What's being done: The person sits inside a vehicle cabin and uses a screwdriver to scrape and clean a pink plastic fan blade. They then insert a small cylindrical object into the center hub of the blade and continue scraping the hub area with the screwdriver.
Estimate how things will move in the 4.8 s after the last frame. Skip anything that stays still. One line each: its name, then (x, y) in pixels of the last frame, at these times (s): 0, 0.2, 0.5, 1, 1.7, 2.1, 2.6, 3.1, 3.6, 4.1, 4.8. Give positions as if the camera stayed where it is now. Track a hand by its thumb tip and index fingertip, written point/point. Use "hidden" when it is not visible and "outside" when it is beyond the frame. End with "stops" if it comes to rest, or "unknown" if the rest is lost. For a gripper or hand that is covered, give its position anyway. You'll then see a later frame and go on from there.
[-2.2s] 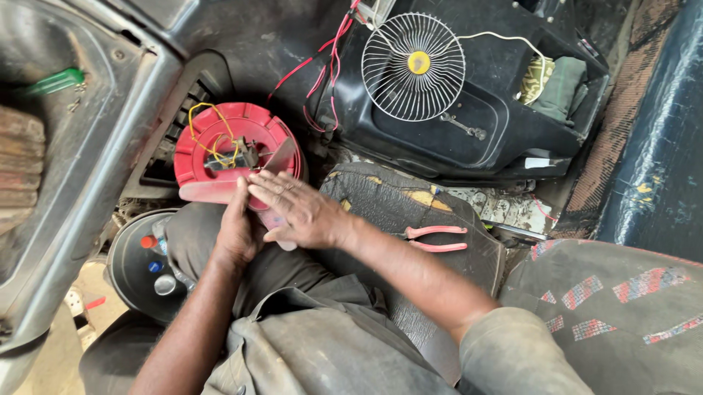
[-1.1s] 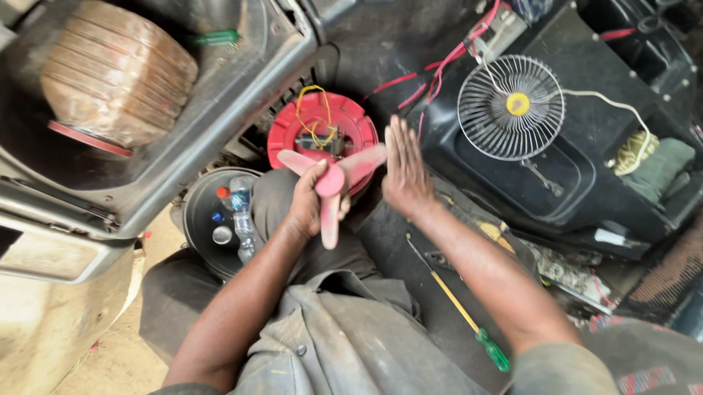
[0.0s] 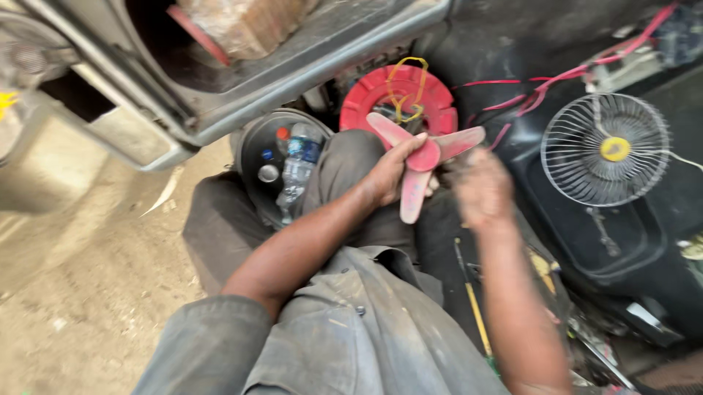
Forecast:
pink three-blade fan propeller: (423, 155) (425, 161) (420, 159) (414, 162) (429, 160) (458, 178) (458, 185) (454, 170) (431, 153) (426, 152) (426, 154)
yellow screwdriver with green handle: (478, 318) (478, 318) (478, 318) (478, 318) (478, 318) (478, 318) (478, 318) (478, 318) (478, 318) (459, 299) (467, 306)
left hand: (419, 138)/(437, 165) (424, 142)/(437, 164) (421, 140)/(438, 165) (415, 141)/(432, 162) (432, 161)/(440, 163) (443, 199)/(465, 168) (445, 196)/(469, 168) (429, 137)/(437, 154) (426, 134)/(439, 145) (404, 125)/(436, 137) (409, 127)/(436, 142)
right hand: (479, 162)/(474, 152) (500, 145)/(497, 151) (543, 152)/(535, 149) (554, 139)/(548, 143) (511, 150)/(496, 151) (542, 126)/(529, 137) (507, 143)/(500, 146) (536, 139)/(525, 138) (474, 198)/(475, 193) (459, 301)/(455, 280) (481, 247)/(475, 242)

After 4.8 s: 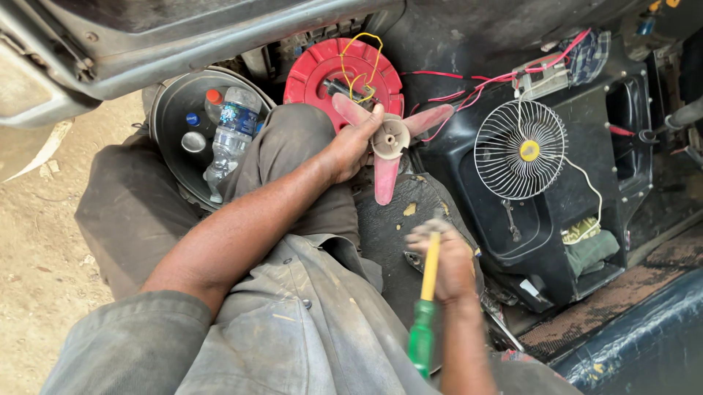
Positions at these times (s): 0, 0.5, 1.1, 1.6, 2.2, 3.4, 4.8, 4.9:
yellow screwdriver with green handle: (427, 290) (475, 278) (421, 247) (420, 247) (446, 252) (430, 245) (456, 246) (477, 227)
left hand: (378, 107)/(399, 126) (382, 112)/(400, 121) (381, 116)/(396, 116) (379, 112)/(395, 113) (377, 120)/(390, 118) (385, 124)/(404, 141) (378, 104)/(402, 120) (380, 105)/(403, 123)
right hand: (434, 232)/(428, 228) (421, 219)/(422, 211) (392, 178)/(393, 169) (395, 180)/(394, 169) (398, 191)/(392, 186) (400, 192)/(402, 182) (398, 168)/(395, 161) (402, 167)/(396, 161)

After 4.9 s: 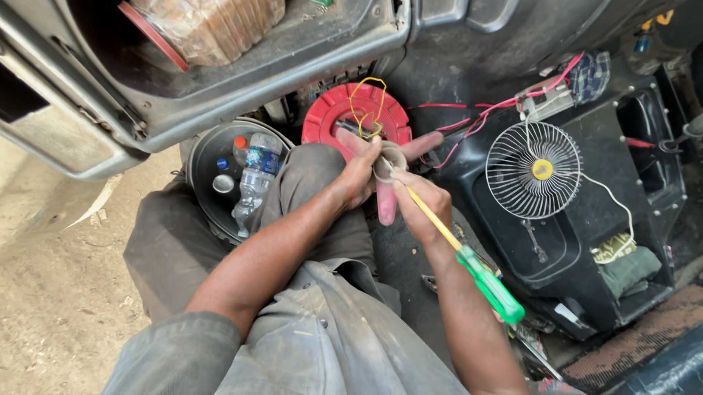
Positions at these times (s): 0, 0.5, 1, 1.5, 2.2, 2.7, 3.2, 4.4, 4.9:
pink three-blade fan propeller: (388, 162) (386, 172) (388, 175) (390, 179) (388, 173) (391, 173) (386, 161) (419, 156) (406, 143)
yellow screwdriver with green handle: (448, 236) (469, 224) (489, 211) (479, 233) (478, 230) (493, 233) (489, 261) (503, 249) (530, 278)
left hand: (373, 140)/(396, 155) (380, 144)/(398, 157) (388, 152)/(400, 162) (389, 152)/(400, 162) (389, 152)/(397, 161) (390, 152)/(401, 160) (388, 143)/(397, 153) (422, 174)/(432, 138) (388, 121)/(415, 121)
right hand: (392, 192)/(386, 187) (408, 180)/(404, 169) (418, 176)/(412, 170) (410, 190)/(404, 178) (413, 195)/(408, 183) (417, 197)/(409, 187) (426, 208)/(423, 196) (478, 183)/(462, 181) (519, 215)/(496, 205)

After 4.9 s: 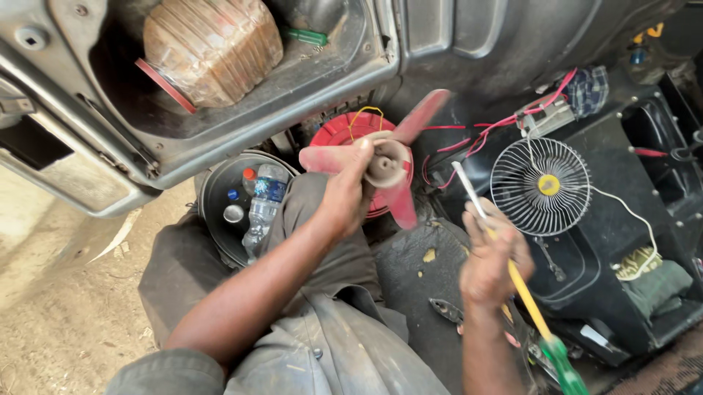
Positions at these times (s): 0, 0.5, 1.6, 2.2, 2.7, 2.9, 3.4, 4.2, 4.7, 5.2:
pink three-blade fan propeller: (387, 162) (394, 178) (390, 172) (386, 167) (380, 167) (381, 166) (376, 160) stops
yellow screwdriver with green handle: (525, 296) (515, 292) (482, 304) (493, 295) (479, 314) (487, 301) (487, 310) (467, 302) (490, 284) (484, 289)
left hand: (366, 142)/(396, 140) (386, 163)/(400, 147) (377, 151)/(395, 144) (375, 152)/(392, 138) (371, 153)/(387, 137) (369, 151)/(386, 135) (360, 147)/(380, 128) (360, 149)/(378, 130) stops
right hand: (510, 229)/(486, 220) (479, 256)/(484, 249) (420, 223)/(417, 213) (428, 221)/(423, 205) (419, 232)/(411, 215) (427, 227)/(420, 210) (438, 234)/(433, 217) (418, 225)/(416, 206) (416, 206)/(411, 192) (406, 203)/(400, 189)

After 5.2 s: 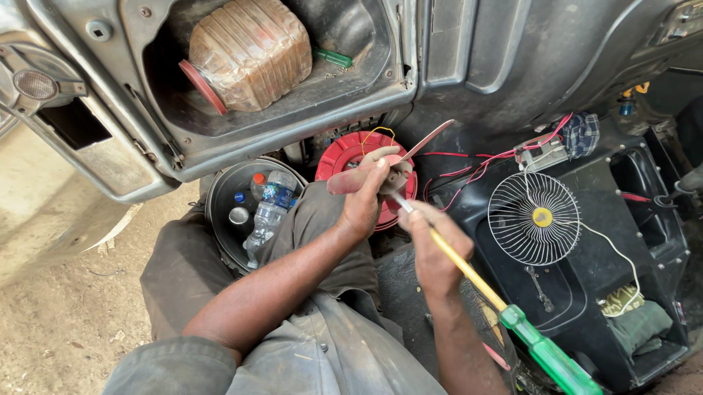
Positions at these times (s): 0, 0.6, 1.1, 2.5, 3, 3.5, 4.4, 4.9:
pink three-blade fan propeller: (393, 173) (394, 171) (399, 176) (396, 175) (399, 179) (399, 183) (401, 189) (399, 190)
yellow screwdriver with green handle: (489, 293) (476, 304) (482, 298) (467, 302) (492, 291) (514, 295) (506, 297) (524, 285)
left hand: (384, 162)/(397, 150) (377, 157)/(394, 148) (377, 154)/(403, 150) (374, 156)/(395, 149) (382, 160)/(400, 155) (386, 160)/(406, 160) (398, 161)/(413, 169) (410, 176)/(408, 183)
right hand: (423, 209)/(418, 198) (412, 224)/(409, 209) (411, 212)/(411, 200) (404, 210)/(404, 200) (427, 204)/(425, 194) (430, 211)/(428, 207) (435, 206)/(435, 197) (438, 213)/(434, 204)

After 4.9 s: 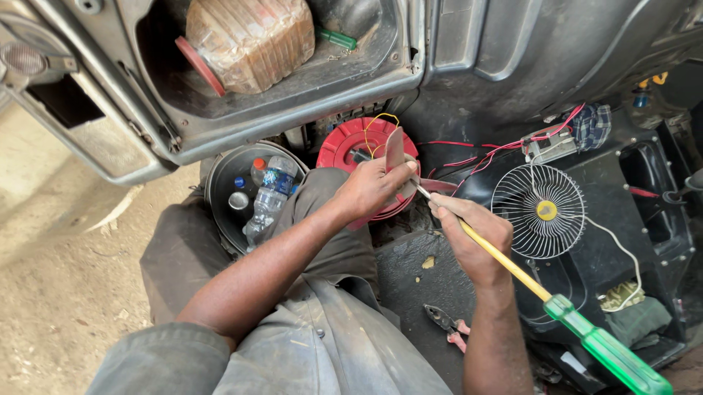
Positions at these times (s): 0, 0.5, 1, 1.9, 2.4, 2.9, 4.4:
pink three-blade fan propeller: (402, 181) (401, 177) (401, 170) (408, 156) (415, 148) (401, 142) (401, 151)
yellow screwdriver with green handle: (529, 283) (516, 287) (510, 296) (516, 305) (511, 307) (530, 329) (518, 294)
left hand: (414, 166)/(412, 174) (410, 168)/(411, 170) (410, 163)/(411, 165) (412, 142)/(420, 142) (408, 127)/(421, 122) (406, 134)/(411, 121) (383, 134)/(405, 140)
right hand: (442, 205)/(438, 196) (437, 213)/(434, 199) (438, 219)/(436, 206) (442, 229)/(437, 215) (451, 229)/(446, 216) (490, 242)/(487, 223) (491, 221)/(478, 215)

